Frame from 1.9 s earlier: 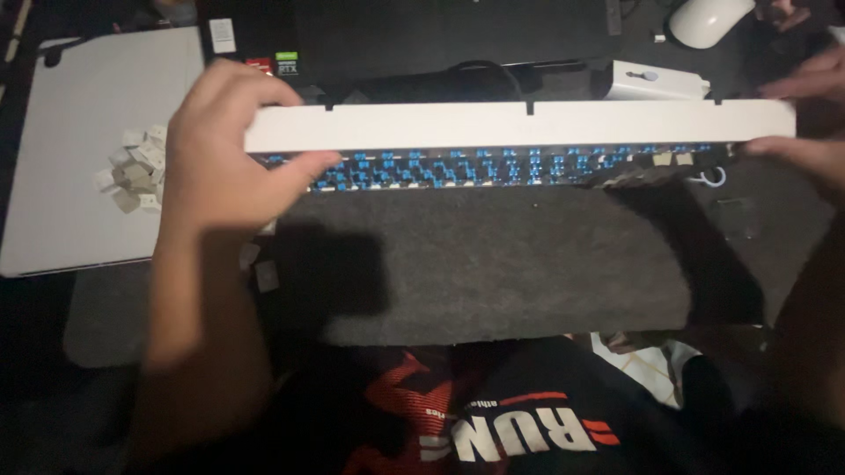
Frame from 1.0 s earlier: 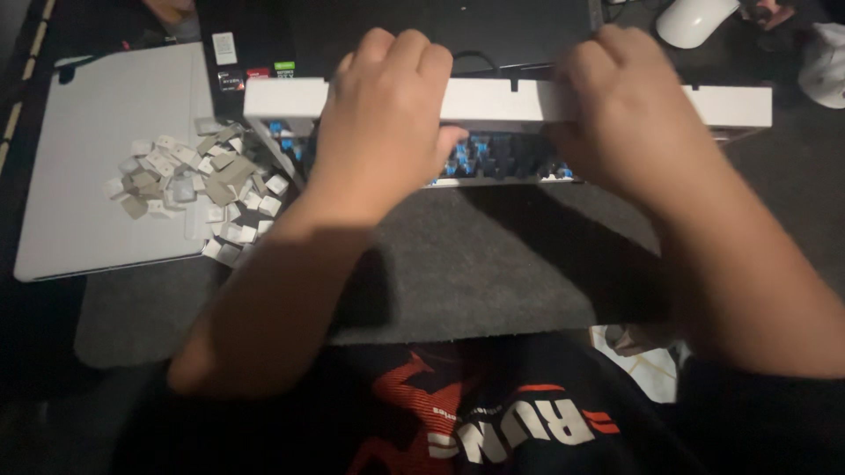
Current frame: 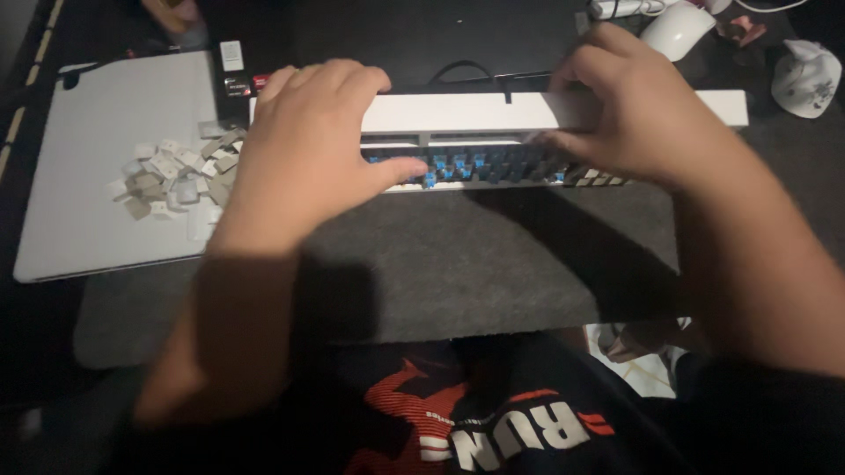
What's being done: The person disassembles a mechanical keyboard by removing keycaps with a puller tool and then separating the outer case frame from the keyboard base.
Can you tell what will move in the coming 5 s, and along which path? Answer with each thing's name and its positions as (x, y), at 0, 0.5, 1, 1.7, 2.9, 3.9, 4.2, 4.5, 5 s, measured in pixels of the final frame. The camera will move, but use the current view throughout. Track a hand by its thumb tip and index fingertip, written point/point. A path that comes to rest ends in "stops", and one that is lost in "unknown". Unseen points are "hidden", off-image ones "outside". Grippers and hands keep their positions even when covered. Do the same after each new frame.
white keyboard case frame: (496, 127) (491, 118) (499, 101) (489, 168) (491, 204) (128, 148) outside (18, 187) (51, 196)
mechanical keyboard with blue switches: (488, 165) (484, 153) (494, 133) (489, 185) (456, 175) stops
left hand: (411, 173)/(381, 91) (432, 139)/(437, 93) (428, 113)/(418, 67) (455, 152)/(432, 100) (298, 232)/(332, 165) (16, 205)/(32, 185) outside outside outside
right hand: (554, 149)/(562, 90) (551, 135)/(560, 85) (559, 115)/(571, 59) (569, 139)/(567, 84) (680, 219)/(672, 167) (347, 215)/(336, 73) (292, 217)/(248, 111) (298, 219)/(256, 142) (308, 209)/(263, 142)

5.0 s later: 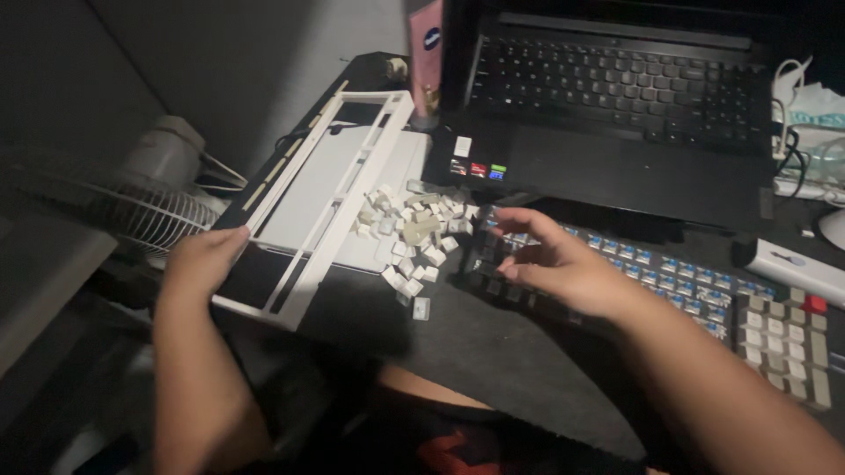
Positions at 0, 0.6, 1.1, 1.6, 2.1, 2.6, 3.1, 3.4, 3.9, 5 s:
white keyboard case frame: (317, 205) (331, 188) (304, 184) (301, 185) (305, 172) (301, 170) (299, 186) (307, 186) (307, 187) (314, 175)
pile of white and grey keycaps: (416, 235) (416, 235) (416, 235) (416, 235) (397, 256) (407, 242) (417, 245) (423, 247) (419, 244) (413, 235)
left hand: (246, 233)/(240, 235) (333, 179)/(316, 159) (344, 264)/(300, 228) (290, 216)/(278, 208) (275, 216)/(266, 211) (280, 222)/(272, 214) (317, 243)/(305, 225) (318, 241)/(307, 225) (333, 241)/(333, 208) (327, 202)/(335, 183)
right hand: (510, 272)/(494, 216) (764, 310)/(762, 268) (774, 325)/(778, 311) (703, 303)/(705, 281) (329, 252)/(313, 199) (343, 239)/(330, 226) (393, 222)/(373, 196) (360, 247)/(346, 218) (404, 226)/(397, 203) (431, 255)/(419, 219)

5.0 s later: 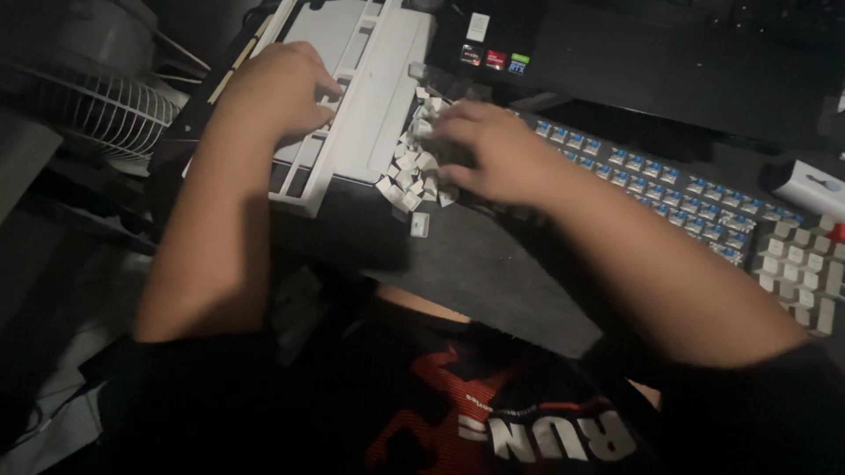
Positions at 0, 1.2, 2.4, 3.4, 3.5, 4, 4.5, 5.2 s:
white keyboard case frame: (310, 79) (310, 96) (310, 85) (332, 89) (340, 82) (585, 92) stops
pile of white and grey keycaps: (422, 156) (427, 161) (446, 161) (424, 172) (432, 165) stops
left hand: (326, 113)/(334, 91) (320, 130)/(322, 120) (320, 112)/(335, 105) (332, 98)/(332, 64) (369, 88)/(377, 45) (571, 208)/(594, 185) (667, 217)/(706, 157) (654, 217)/(684, 177)
right hand: (444, 176)/(431, 135) (452, 190)/(444, 165) (342, 192)/(325, 169) (470, 172)/(456, 151) (493, 183)/(483, 159) (701, 230)/(699, 203) outside outside

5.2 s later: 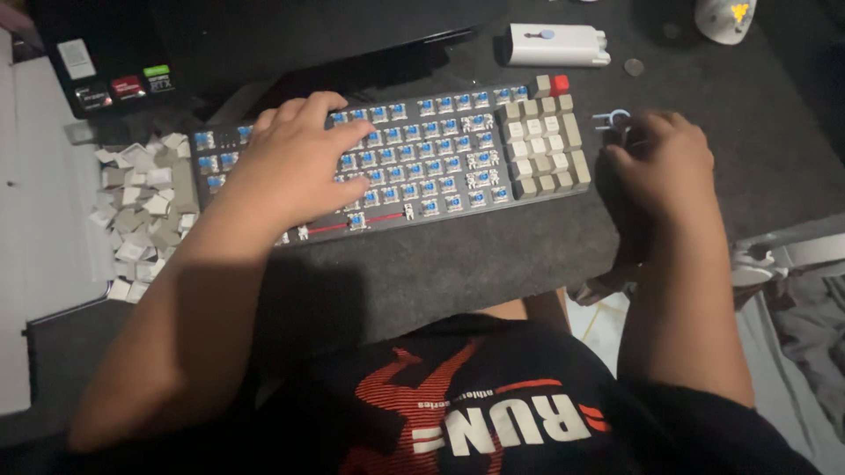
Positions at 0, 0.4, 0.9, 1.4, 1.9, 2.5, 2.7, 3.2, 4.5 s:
light blue keycap puller: (613, 123) (614, 107) (615, 85) (617, 58) hidden hidden hidden hidden hidden
right hand: (612, 154)/(629, 125) (617, 103)/(614, 94) (604, 131)/(608, 113) (586, 52)/(586, 51) (556, 34)/(571, 51) (542, 49)/(558, 61) (536, 64)/(558, 78) (560, 52)/(570, 75) (562, 43)/(575, 70)

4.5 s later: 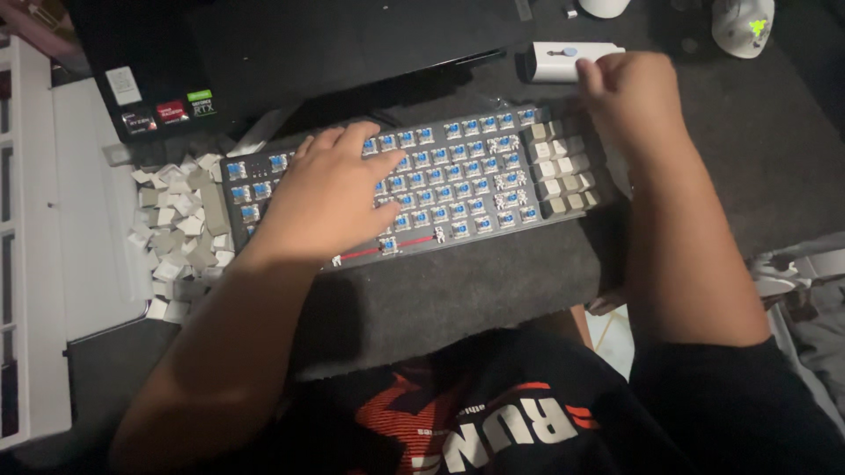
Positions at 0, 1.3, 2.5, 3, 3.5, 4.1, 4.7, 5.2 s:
red keycap: (585, 102) (585, 102) (585, 102) (585, 102) (585, 102) (588, 93) (590, 84) (461, 186)
left hand: (393, 208)/(396, 153) (390, 205)/(394, 154) (341, 127)/(355, 126) (195, 190)/(178, 174) (197, 205)/(173, 185) (270, 175)/(252, 151) (357, 199)/(343, 174) (424, 206)/(438, 172)
right hand: (586, 61)/(598, 86) (570, 79)/(583, 89) (555, 92)/(568, 101) (588, 71)/(609, 85) (600, 72)/(607, 90) (574, 86)/(591, 99) (623, 49)/(613, 83) (455, 124)/(459, 161)

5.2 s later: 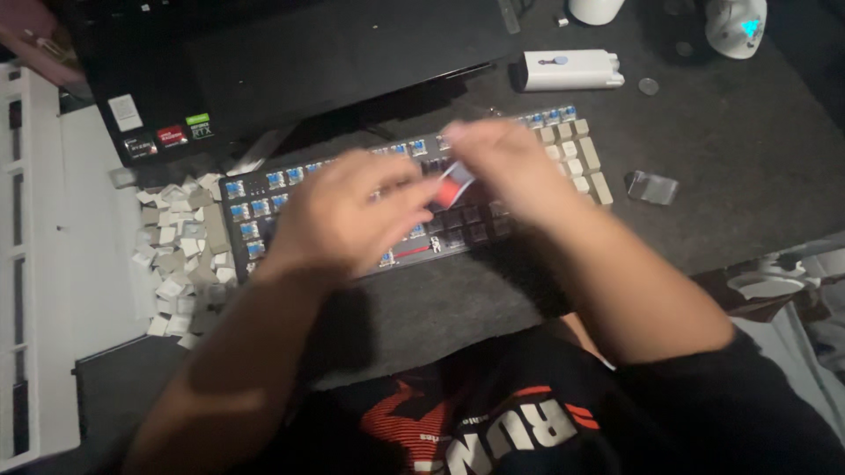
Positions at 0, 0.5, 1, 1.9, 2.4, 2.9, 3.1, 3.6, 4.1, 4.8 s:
light blue keycap puller: (458, 175) hidden hidden hidden (438, 224) hidden hidden hidden hidden (475, 184)
red keycap: (446, 193) (379, 189) (207, 217) (188, 224) stops
grey keycap: hidden hidden hidden (548, 105) (430, 237) (259, 176) hidden hidden hidden hidden
grey keycap: (548, 135) (548, 135) (548, 135) (548, 135) (548, 135) hidden hidden hidden (562, 101) hidden
left hand: (419, 213)/(430, 179) (373, 192)/(377, 185) (205, 218)/(187, 209) (350, 215)/(335, 192) (422, 249)/(428, 224) (260, 182)/(255, 166) (221, 220)/(203, 214) (223, 216)/(197, 182) (282, 204)/(256, 165) (372, 193)/(371, 188)
right hand: (448, 132)/(456, 167) (478, 141)/(497, 163) (543, 95)/(550, 94) (583, 61)/(576, 96) (421, 183)/(428, 213) (561, 76)/(572, 93) (559, 86)/(575, 93) (545, 104)/(565, 115) (592, 54)/(584, 93) (470, 151)/(481, 180)

